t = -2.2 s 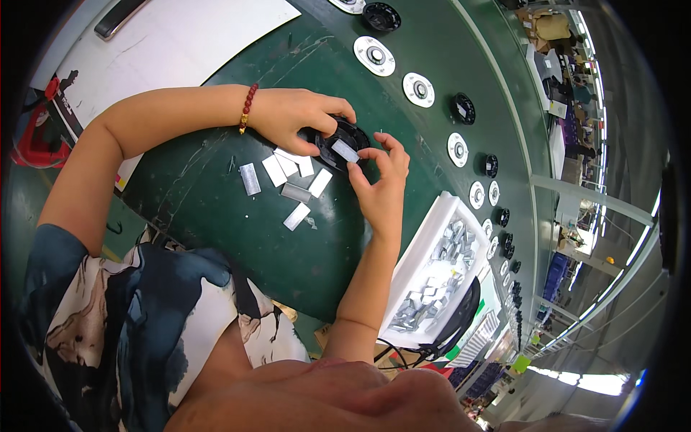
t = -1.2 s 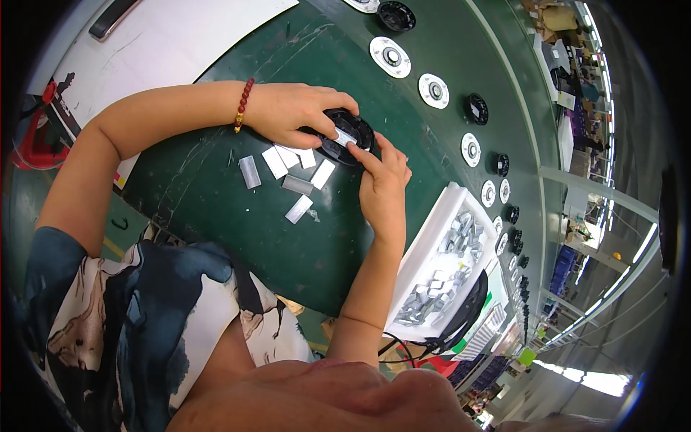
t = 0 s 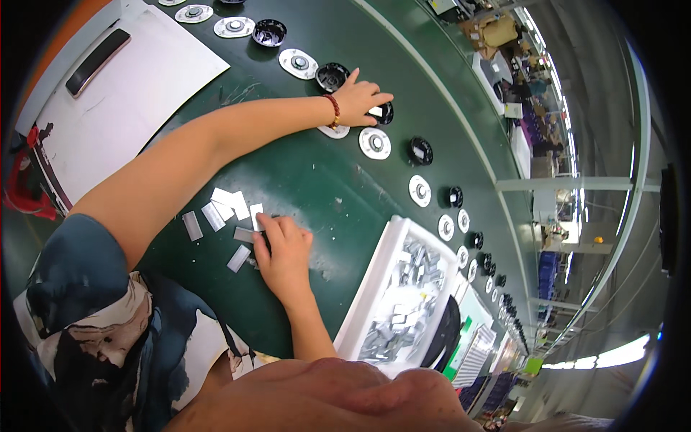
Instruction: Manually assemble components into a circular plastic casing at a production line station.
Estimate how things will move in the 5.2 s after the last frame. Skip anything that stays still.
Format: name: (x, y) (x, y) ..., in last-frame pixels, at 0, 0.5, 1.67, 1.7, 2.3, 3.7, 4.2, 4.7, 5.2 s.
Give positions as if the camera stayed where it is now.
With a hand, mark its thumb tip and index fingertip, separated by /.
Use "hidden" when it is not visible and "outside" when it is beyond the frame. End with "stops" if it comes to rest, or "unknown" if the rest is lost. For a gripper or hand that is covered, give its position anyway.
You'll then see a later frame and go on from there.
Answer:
black round plastic casing: (380, 110) (394, 139) stops
black round plastic casing: (333, 77) (341, 86) (246, 174) (247, 174) (240, 181) (262, 174) (381, 114) (376, 118) (376, 118)
black round plastic casing: (269, 33) (269, 33) (269, 33) (269, 33) (269, 33) (269, 33) (269, 33) (321, 71) (249, 145)
small silvery rectangular plate: (257, 216) (257, 216) (258, 214) (259, 216) (252, 184) (261, 174) (376, 114) (376, 123) (376, 123)
small silvery rectangular plate: (244, 234) (250, 237) (247, 235) (247, 235) (247, 235) (247, 235) (233, 231) (243, 225) (265, 223)
left hand: (371, 125)/(388, 100) (325, 93)/(329, 90) (254, 188)/(258, 170) (253, 191)/(257, 173) (251, 200)/(255, 183) (263, 190)/(292, 166) (376, 129)/(395, 109) (313, 82)/(319, 80) (251, 134)/(257, 133)
right hand: (255, 236)/(262, 218) (257, 245)/(264, 229) (274, 231)/(286, 223) (276, 234)/(288, 226) (285, 203)/(294, 193) (260, 254)/(262, 233) (245, 248)/(250, 231) (250, 242)/(258, 226) (271, 238)/(280, 225)

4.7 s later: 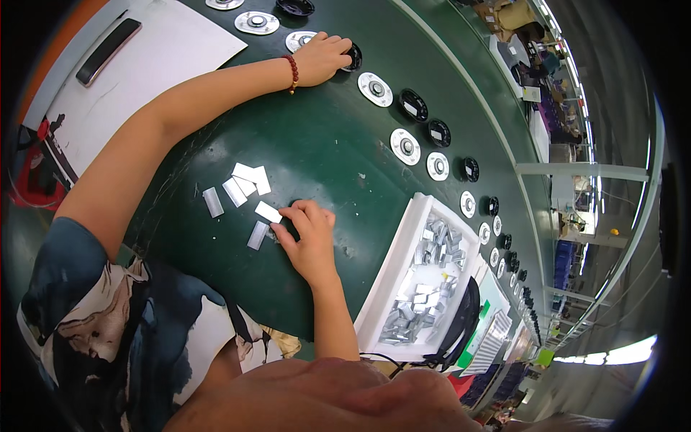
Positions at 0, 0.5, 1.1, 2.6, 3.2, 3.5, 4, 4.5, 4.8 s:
black round plastic casing: (349, 57) (284, 133) (262, 140) (283, 127) (385, 68) (380, 70) stops
black round plastic casing: (295, 5) (295, 5) (295, 5) (295, 5) (295, 5) (316, 13) (250, 84) (231, 98) (233, 101)
small silvery rectangular plate: (269, 212) (290, 209) (285, 147) (294, 134) (351, 90) (377, 73) stops
small silvery rectangular plate: (258, 234) (258, 234) (258, 234) (249, 230) (249, 220) (251, 212) (259, 200) (279, 130) (274, 124)
left hand: (335, 67)/(341, 65) (275, 120)/(281, 119) (270, 163)/(268, 150) (291, 157)/(318, 134) (386, 81)/(397, 65) (334, 42)/(340, 39) (261, 106)/(269, 106) (267, 145)/(262, 130) (265, 148)/(262, 133)
right hand: (275, 228)/(283, 212) (297, 223)/(306, 211) (306, 164)/(315, 151) (275, 243)/(262, 222) (269, 236)/(268, 216) (266, 231)/(270, 215) (275, 223)/(282, 207) (302, 158)/(311, 145) (298, 148)/(306, 136)

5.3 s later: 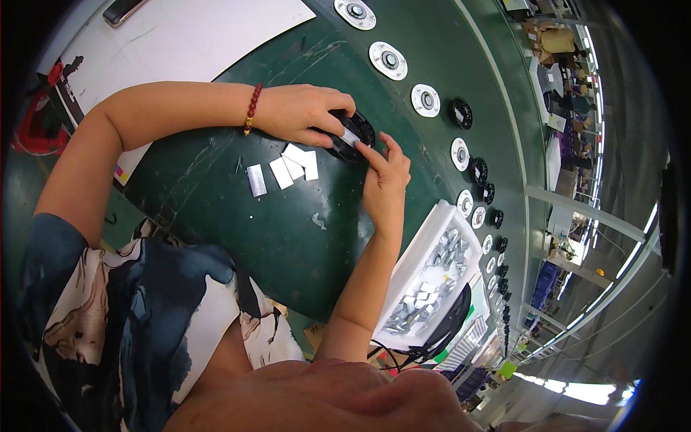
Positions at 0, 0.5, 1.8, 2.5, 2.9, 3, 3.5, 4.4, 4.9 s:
black round plastic casing: (349, 136) (354, 138) (433, 124) (434, 64) stops
black round plastic casing: hidden hidden (386, 7) (393, 9) (359, 91) (339, 113) (335, 132) stops
small silvery rectangular plate: (349, 137) (355, 138) (436, 129) (432, 67) stops
small silvery rectangular plate: (311, 165) (311, 165) (311, 165) (307, 159) (331, 162) (344, 157) (337, 137) (333, 131) (334, 127)
left hand: (325, 145)/(328, 133) (326, 145)/(326, 136) (370, 98)/(379, 97) (378, 19)/(383, 13) (341, 94)/(340, 90) (311, 111)/(313, 107) (308, 140)/(312, 128) (310, 136)/(316, 127) (308, 139)/(317, 131)
right hand: (372, 166)/(360, 145) (366, 170)/(356, 147) (302, 178)/(316, 162) (304, 174)/(316, 165) (330, 178)/(342, 172) (339, 172)/(350, 166) (341, 152)/(352, 146) (357, 168)/(349, 146) (355, 165)/(345, 143)

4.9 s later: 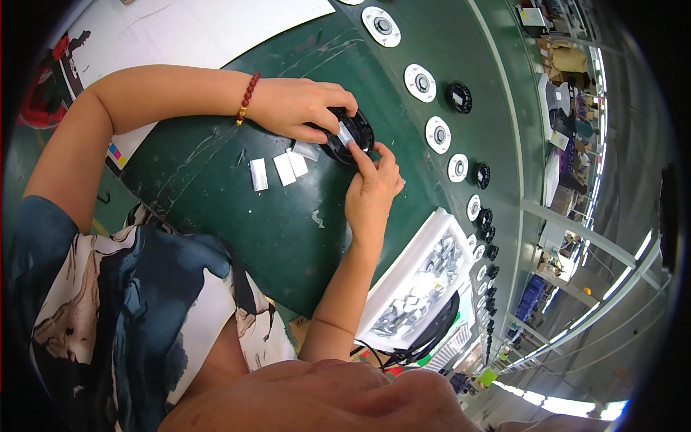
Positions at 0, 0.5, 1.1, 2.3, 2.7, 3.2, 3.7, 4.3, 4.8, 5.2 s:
black round plastic casing: (348, 136) (351, 136) (439, 78) (472, 113) stops
black round plastic casing: outside outside outside (405, 93) (369, 123) (354, 133) (350, 143) (349, 142) (348, 139) (351, 145)
small silvery rectangular plate: (344, 134) (348, 138) (433, 79) (451, 84) stops
small silvery rectangular plate: (297, 163) (297, 163) (291, 160) (309, 166) (333, 173) (333, 163) (346, 146) stops
left hand: (315, 141)/(324, 133) (316, 137)/(325, 129) (408, 79)/(407, 68) (359, 77)/(369, 77) (330, 120)/(339, 117) (325, 139)/(334, 124) (317, 148)/(323, 135) (320, 149)/(321, 140) (315, 151)/(339, 137) (312, 149)/(348, 136)
right hand: (360, 171)/(351, 147) (339, 177)/(344, 159) (284, 181)/(303, 162) (306, 178)/(320, 170) (329, 192)/(339, 181) (334, 184)/(343, 171) (350, 162)/(360, 152) (359, 183)/(349, 158) (335, 186)/(335, 168) (286, 174)/(290, 148)

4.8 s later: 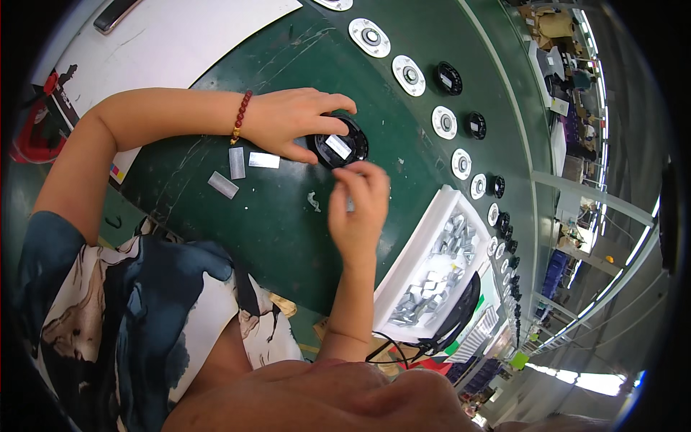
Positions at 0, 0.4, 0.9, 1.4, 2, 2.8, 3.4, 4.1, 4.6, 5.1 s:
black round plastic casing: (339, 141) (344, 146) (358, 130) (385, 84) (414, 30) (414, 30) (421, 45) (406, 26) stops
black round plastic casing: hidden hidden hidden hidden outside (323, 104) (318, 107) (314, 113) (318, 105) (324, 104)
small silvery rectangular plate: (338, 146) (341, 147) (353, 134) (380, 89) (412, 33) (412, 33) (418, 49) (404, 29) stops
small silvery rectangular plate: (263, 160) (263, 160) (266, 164) (271, 162) (274, 160) (283, 155) (284, 154) (339, 138) (323, 136) (336, 134)
left hand: (311, 154)/(334, 138) (309, 153)/(344, 135) (324, 144)/(351, 132) (354, 93)/(369, 84) (382, 12)/(390, 3) (317, 76)/(329, 74) (399, 52)/(422, 48) (280, 110)/(295, 109) (293, 98)/(301, 97) (289, 128)/(293, 118)
right hand: (337, 188)/(334, 170) (285, 181)/(285, 155) (270, 183)/(276, 160) (273, 178)/(279, 162) (275, 178)/(285, 163) (285, 172)/(297, 160) (283, 171)/(296, 160) (332, 159)/(343, 151) (323, 155)/(330, 147) (334, 155)/(340, 145)

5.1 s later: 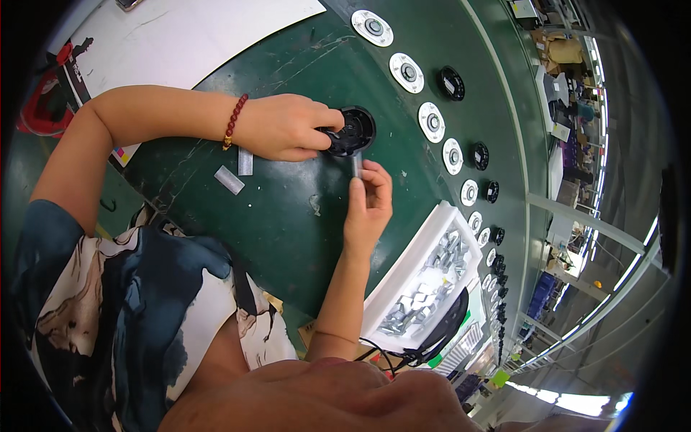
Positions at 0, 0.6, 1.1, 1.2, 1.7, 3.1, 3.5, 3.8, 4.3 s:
black round plastic casing: (348, 131) (328, 159) (331, 146) (336, 152) (351, 172) (338, 165) (339, 164) (338, 165) (331, 159)
small silvery rectangular plate: (356, 165) (357, 163) (369, 169) (368, 162) (379, 156) (334, 164) stops
left hand: (310, 152)/(316, 143) (298, 159)/(300, 141) (311, 125)/(323, 120) (309, 136)/(323, 137) (307, 146)/(333, 143) (308, 168)/(314, 153) (307, 167)/(314, 151) (305, 167)/(320, 157) (302, 163)/(339, 151)
right hand: (350, 182)/(358, 173) (350, 180)/(364, 172) (370, 179)/(368, 174) (370, 172)/(366, 164) (379, 171)/(379, 165) (355, 194)/(343, 173) (356, 197)/(344, 173) (349, 199)/(341, 172) (362, 200)/(364, 173)

